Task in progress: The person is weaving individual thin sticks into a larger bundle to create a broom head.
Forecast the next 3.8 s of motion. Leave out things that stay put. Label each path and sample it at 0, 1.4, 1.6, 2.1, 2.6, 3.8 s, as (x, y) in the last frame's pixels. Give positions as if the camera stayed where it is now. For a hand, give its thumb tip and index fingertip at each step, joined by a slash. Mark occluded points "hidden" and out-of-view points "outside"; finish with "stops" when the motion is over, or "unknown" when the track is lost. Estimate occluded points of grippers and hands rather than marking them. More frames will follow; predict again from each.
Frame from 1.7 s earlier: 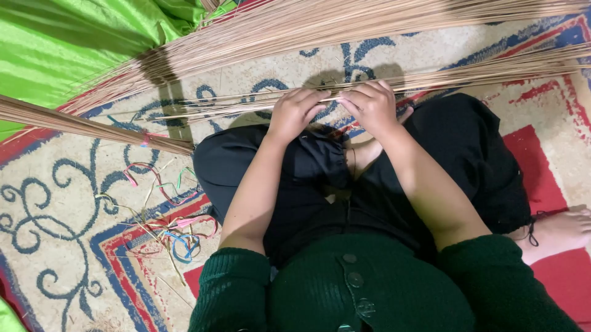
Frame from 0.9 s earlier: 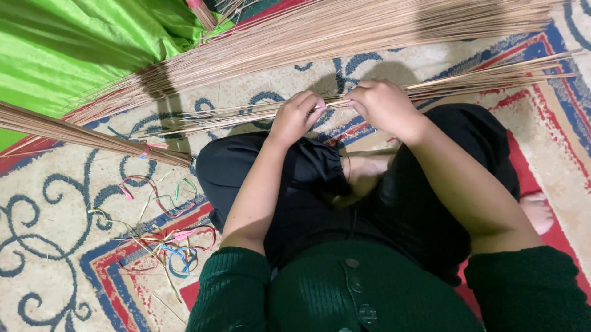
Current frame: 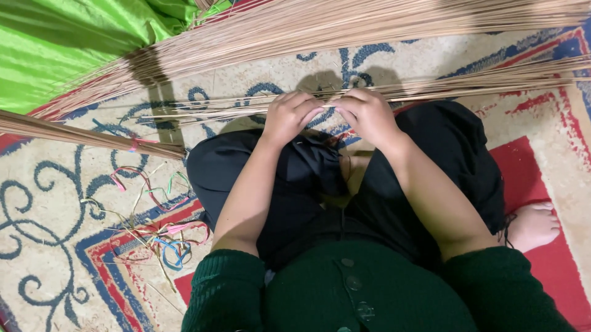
left hand: (325, 109)/(322, 106) (321, 105)/(316, 105) (318, 103)/(314, 103) (320, 104)/(316, 104) (309, 97)/(303, 96) (319, 100)/(311, 96)
right hand: (337, 106)/(334, 107) (335, 106)/(338, 106) (340, 102)/(342, 98) (334, 105)/(333, 98) (345, 95)/(347, 92) (334, 94)/(334, 94)

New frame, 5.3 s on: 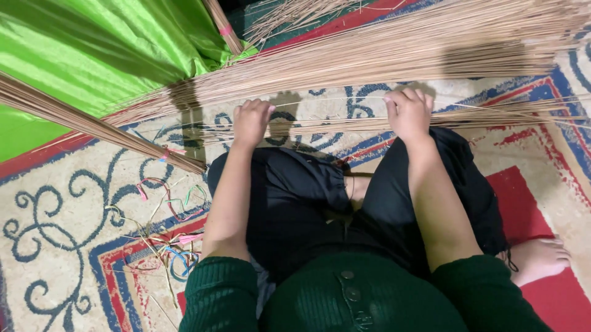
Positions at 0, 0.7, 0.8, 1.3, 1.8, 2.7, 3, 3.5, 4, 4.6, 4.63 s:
thin tan stick: (346, 98) (349, 114) (350, 117) (346, 119) (348, 116) (378, 120) (374, 107) (363, 118) hidden hidden hidden
left hand: (274, 108)/(270, 109) (312, 120)/(309, 120) (315, 122)/(312, 122) (306, 118)/(303, 120) (298, 114)/(293, 121) (317, 131)/(313, 128) (271, 111)/(268, 110) (295, 131)/(292, 129) (293, 94)/(296, 93) (303, 85)/(302, 82) (305, 84)/(303, 80)
right hand: (387, 102)/(385, 100) (366, 115)/(363, 110) (361, 119)/(355, 115) (360, 117)/(355, 115) (364, 118)/(358, 113) (344, 124)/(343, 123) (381, 112)/(379, 112) (376, 123)/(373, 123) (382, 80)/(379, 83) (392, 70)/(388, 71) (392, 68)/(388, 70)

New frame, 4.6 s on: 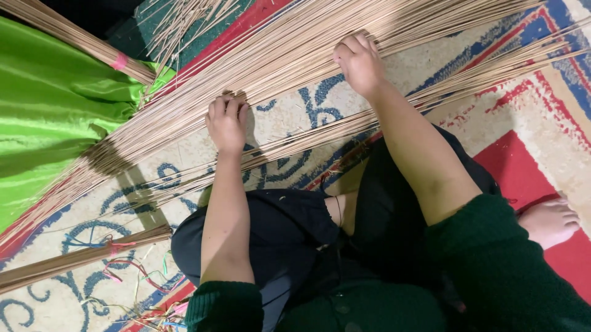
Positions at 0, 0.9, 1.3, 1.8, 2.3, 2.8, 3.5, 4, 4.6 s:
thin tan stick: (309, 76) (306, 144) (306, 162) stops
left hand: (245, 105)/(241, 101) (249, 166)/(242, 172) (263, 179)/(252, 183) (269, 183)/(263, 183) (271, 180)/(265, 179) (277, 181)/(270, 181) (272, 177)/(259, 179) (270, 177)/(264, 179) (272, 180)/(266, 184)
right hand: (344, 56)/(339, 61) (296, 149)/(298, 145) (292, 169)/(295, 165) (293, 171)/(291, 166) (302, 168)/(304, 160) (292, 168)/(292, 165) (297, 163)/(298, 160) (299, 168)/(300, 163) (297, 169)/(296, 164)

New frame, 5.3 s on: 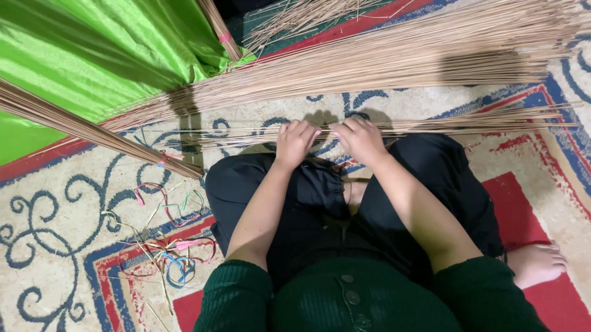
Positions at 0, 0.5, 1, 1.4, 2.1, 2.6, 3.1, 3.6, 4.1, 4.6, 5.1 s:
thin tan stick: (349, 130) (347, 127) (349, 114) (348, 122) (348, 126) (349, 127) (344, 126) (344, 127) (344, 128) (361, 120) (356, 112)
left hand: (320, 132)/(315, 134) (317, 130)/(311, 133) (298, 122)/(293, 124) (306, 125)/(300, 129) (305, 127)/(301, 128) (305, 125)/(299, 130) (312, 136)/(304, 127) (307, 128)/(301, 131) (295, 119)/(291, 134) (271, 120)/(264, 120) (251, 118)/(243, 118)
right hand: (336, 132)/(334, 130) (343, 131)/(343, 126) (366, 119)/(369, 117) (353, 123)/(350, 120) (345, 130)/(340, 127) (344, 128)/(337, 128) (346, 127)/(340, 126) (347, 128)/(340, 127) (340, 130)/(337, 131) (360, 120)/(358, 117) (380, 113)/(377, 113)

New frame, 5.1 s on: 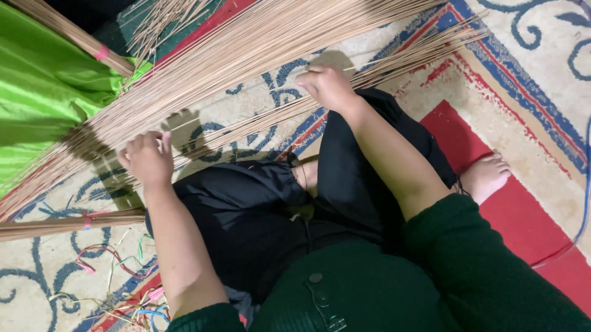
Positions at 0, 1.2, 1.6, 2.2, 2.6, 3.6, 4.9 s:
thin tan stick: (277, 91) (270, 95) (270, 102) (278, 107) hidden hidden hidden
thin tan stick: hidden hidden hidden hidden hidden (260, 67) (274, 91)
left hand: (169, 136)/(159, 139) (209, 124)/(206, 130) (212, 127)/(209, 134) (222, 130)/(219, 133) (193, 102)/(195, 94) (215, 91)/(210, 87) (167, 136)/(165, 136)
right hand: (301, 85)/(298, 86) (308, 80)/(330, 81) (310, 75)/(317, 82) (338, 82)/(328, 84) (323, 58)/(302, 49) (282, 58)/(270, 49) (331, 70)/(338, 57)

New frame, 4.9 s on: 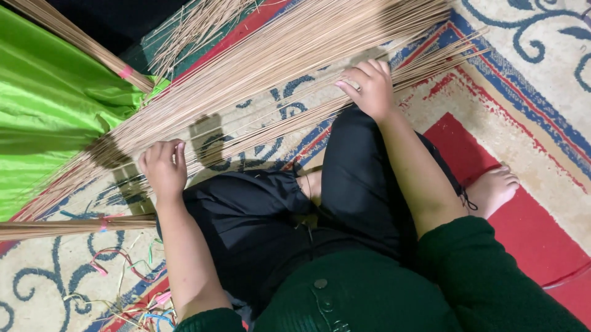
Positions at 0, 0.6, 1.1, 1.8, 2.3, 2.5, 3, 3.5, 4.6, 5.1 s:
thin tan stick: (282, 104) (279, 108) (281, 110) (280, 111) (278, 113) stops
left hand: (183, 145)/(181, 145) (203, 144)/(203, 145) (204, 144)/(204, 145) (204, 147)/(204, 148) (206, 147)/(204, 148) (206, 146)/(202, 148) (207, 146)/(205, 147) stops
right hand: (335, 84)/(342, 72) (337, 89)/(332, 82) (343, 88)/(342, 88) (333, 93)/(333, 83) (328, 98)/(327, 90) (332, 99)/(328, 90) (327, 104)/(324, 98) (328, 102)/(325, 97) (332, 99)/(325, 95) (330, 101)/(328, 93)

